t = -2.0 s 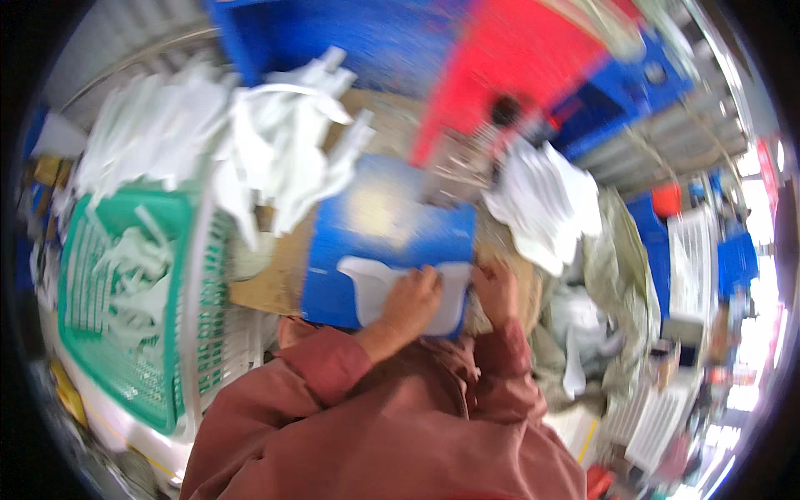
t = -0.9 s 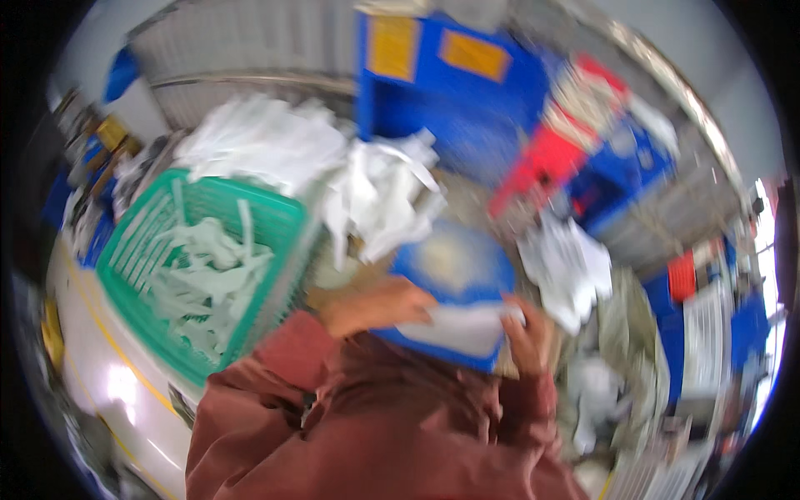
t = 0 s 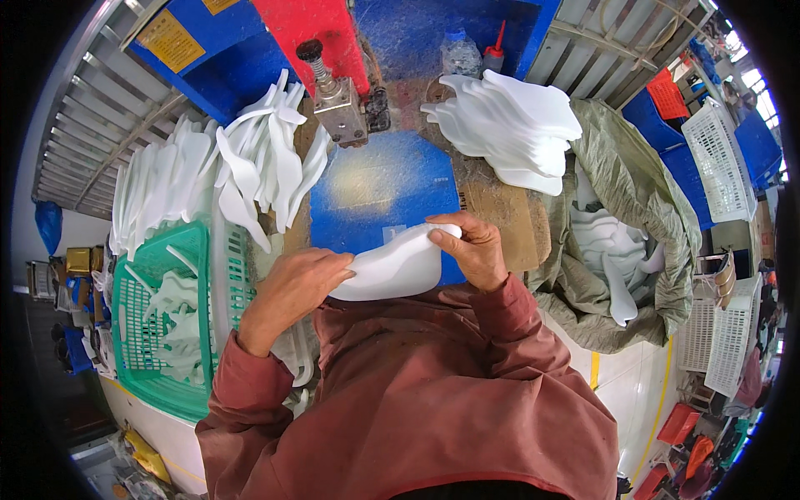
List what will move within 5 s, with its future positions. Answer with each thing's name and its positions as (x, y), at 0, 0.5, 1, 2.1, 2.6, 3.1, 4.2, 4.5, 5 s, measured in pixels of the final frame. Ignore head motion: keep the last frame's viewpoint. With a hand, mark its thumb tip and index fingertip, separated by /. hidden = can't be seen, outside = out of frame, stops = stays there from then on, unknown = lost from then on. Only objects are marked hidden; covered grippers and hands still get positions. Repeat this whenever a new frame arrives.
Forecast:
white foam panel with padded edge: (395, 267) (392, 267) (389, 267) (412, 259) (418, 260) (421, 255) (398, 201) (399, 208) (413, 211)
left hand: (350, 277)/(342, 264) (338, 282)/(335, 255) (322, 276)/(325, 253) (369, 284)/(374, 250) (367, 281)/(380, 256) (379, 289)/(387, 262) (393, 285)/(397, 270) (396, 283)/(396, 271) (397, 276)/(399, 270)
right hand: (431, 238)/(427, 225) (443, 231)/(440, 217) (460, 222)/(456, 210) (388, 277)/(380, 263) (396, 278)/(388, 265) (396, 281)/(392, 274) (415, 278)/(418, 262) (410, 280)/(412, 270) (414, 274)/(412, 269)

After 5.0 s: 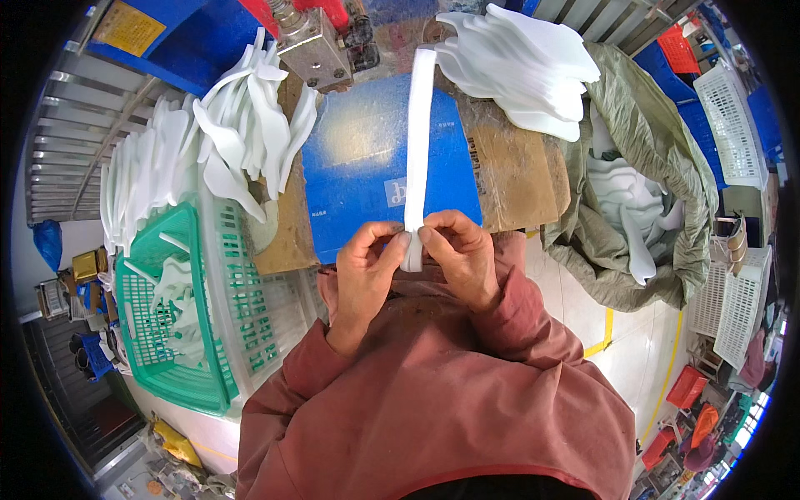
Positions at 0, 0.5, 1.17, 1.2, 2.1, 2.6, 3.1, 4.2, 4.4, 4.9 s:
white foam panel with padded edge: (418, 162) (425, 166) (421, 162) (419, 165) (430, 174) (429, 173) (407, 165) (412, 170) (409, 174) (415, 164)
right hand: (423, 234)/(421, 228) (428, 227)/(425, 221) (420, 230)/(421, 224) (418, 233)/(418, 227) (418, 242)/(418, 234) (410, 244)/(415, 235) (417, 231)/(420, 225) (413, 241)/(414, 236) (411, 239)/(409, 235) (416, 231)/(414, 229)

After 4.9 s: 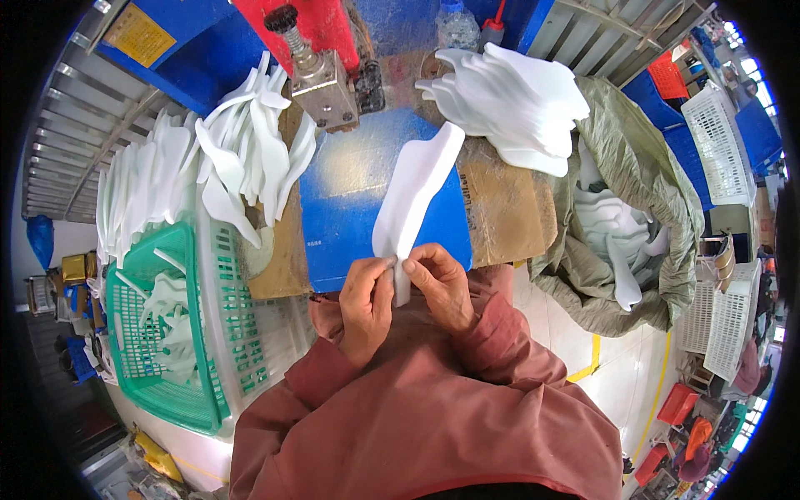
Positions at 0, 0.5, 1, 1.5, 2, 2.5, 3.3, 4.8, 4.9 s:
white foam panel with padded edge: (410, 200) (376, 204) (356, 263) (332, 288) (355, 311) (318, 291) (126, 162) (155, 163) (155, 163)
flat white winged foam panel: (541, 81) (541, 81) (541, 81) (541, 81) (541, 81) (541, 81) (541, 81) (552, 70) (591, 73)
left hand: (389, 272)/(390, 261) (392, 280)/(406, 268) (320, 281)/(295, 250) (304, 295)/(314, 281) (332, 310)/(337, 292) (284, 291)/(286, 299) (123, 194)/(127, 193) (265, 200)/(274, 181) (302, 216)/(306, 184)
right hand: (409, 264)/(407, 262) (414, 272)/(418, 255) (432, 283)/(429, 279) (426, 277)/(418, 258) (400, 293)/(382, 270) (402, 287)/(386, 262) (437, 252)/(428, 244) (566, 92)/(563, 72) (604, 90)/(604, 67)

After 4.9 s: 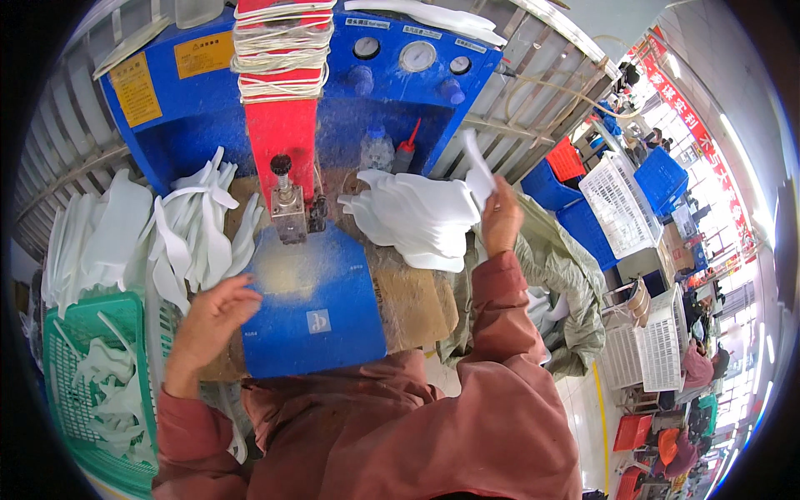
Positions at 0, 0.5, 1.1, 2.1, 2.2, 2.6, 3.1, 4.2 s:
flat white winged foam panel: (481, 185) (329, 308) (267, 319) (285, 284) (294, 280) (294, 259) (311, 277) (366, 291)
left hand: (252, 307)/(252, 280) (312, 329)/(310, 317) (231, 336)/(224, 313) (238, 293)/(240, 270) (247, 289)/(249, 269) (245, 269)/(246, 252) (260, 280)/(259, 257) (317, 292)/(319, 268)
right hand: (491, 197)/(493, 178) (352, 366)/(338, 349) (316, 287)/(309, 288) (344, 251)/(334, 244) (353, 248)/(344, 240) (353, 227)/(344, 224) (372, 242)/(361, 234) (427, 271)/(421, 266)

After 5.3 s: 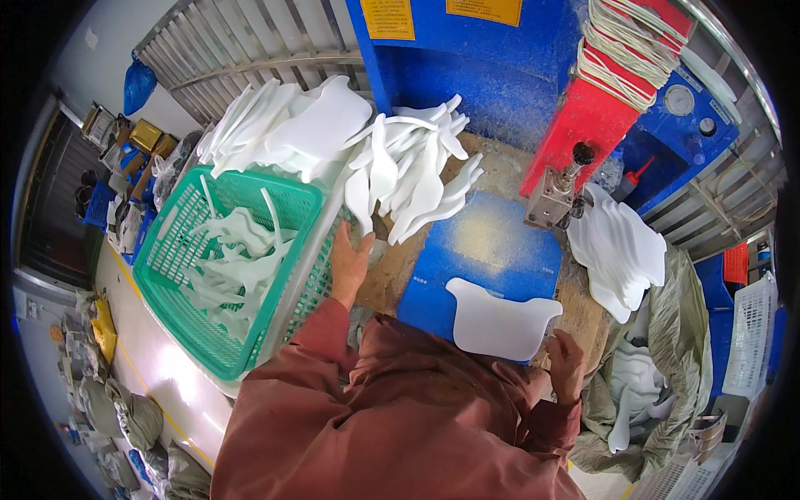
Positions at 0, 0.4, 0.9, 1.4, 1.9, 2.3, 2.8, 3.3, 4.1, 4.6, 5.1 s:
curved white foam padding strip: (358, 192) (360, 183) (348, 171) (386, 207) (492, 360) (497, 359) (502, 332) (507, 308) stops
left hand: (369, 232)/(348, 218) (367, 213)/(361, 207) (329, 197)/(319, 182) (335, 246)/(341, 220) (448, 354)/(472, 341) (452, 348)/(473, 338) (440, 315)/(445, 301) (446, 288)/(450, 275) (446, 287)/(446, 278) (445, 288)/(444, 280) (451, 286)/(454, 271)
right hand: (554, 342)/(554, 335) (539, 343)/(543, 332) (538, 342)/(540, 332) (535, 340)/(544, 320) (482, 388)/(483, 348) (489, 386)/(487, 350) (496, 364)/(502, 325) (496, 338)/(500, 306) (496, 329)/(498, 305) (498, 326)/(499, 305) (498, 323)/(499, 309)

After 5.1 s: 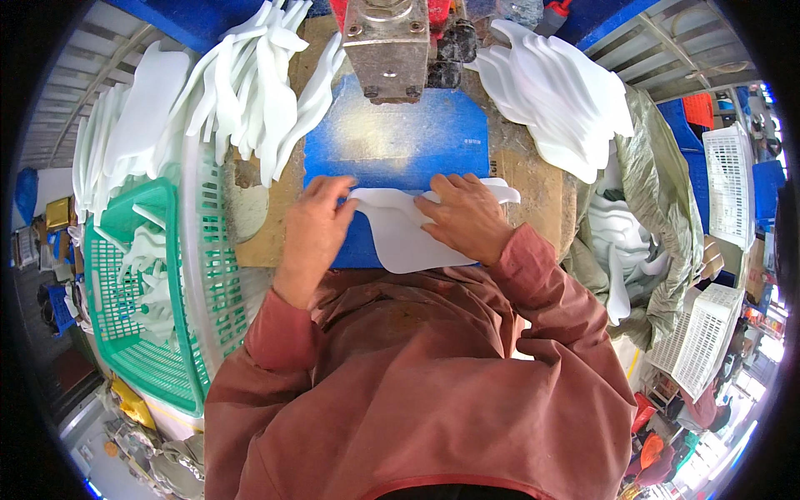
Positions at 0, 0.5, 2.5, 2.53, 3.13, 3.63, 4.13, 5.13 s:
flat white winged foam panel: (422, 239) (422, 239) (422, 239) (422, 239) (422, 239) (422, 239) (422, 239) (430, 254)
curved white foam padding strip: (428, 209) (434, 212) (424, 205) (425, 205) (426, 204) (423, 204) (427, 203) (435, 226)
left hand: (356, 204)/(351, 184) (401, 210)/(407, 191) (453, 221)/(461, 201) (452, 221)/(461, 201) (452, 223)/(460, 203) (452, 221)/(459, 204) (451, 218)/(458, 200) (428, 232)/(427, 203)
right hand: (431, 225)/(426, 207) (463, 220)/(460, 198) (502, 197)/(503, 189) (502, 197)/(503, 190) (504, 190)/(506, 186) (500, 187)/(504, 186) (502, 186)/(505, 188) (509, 227)/(507, 209)

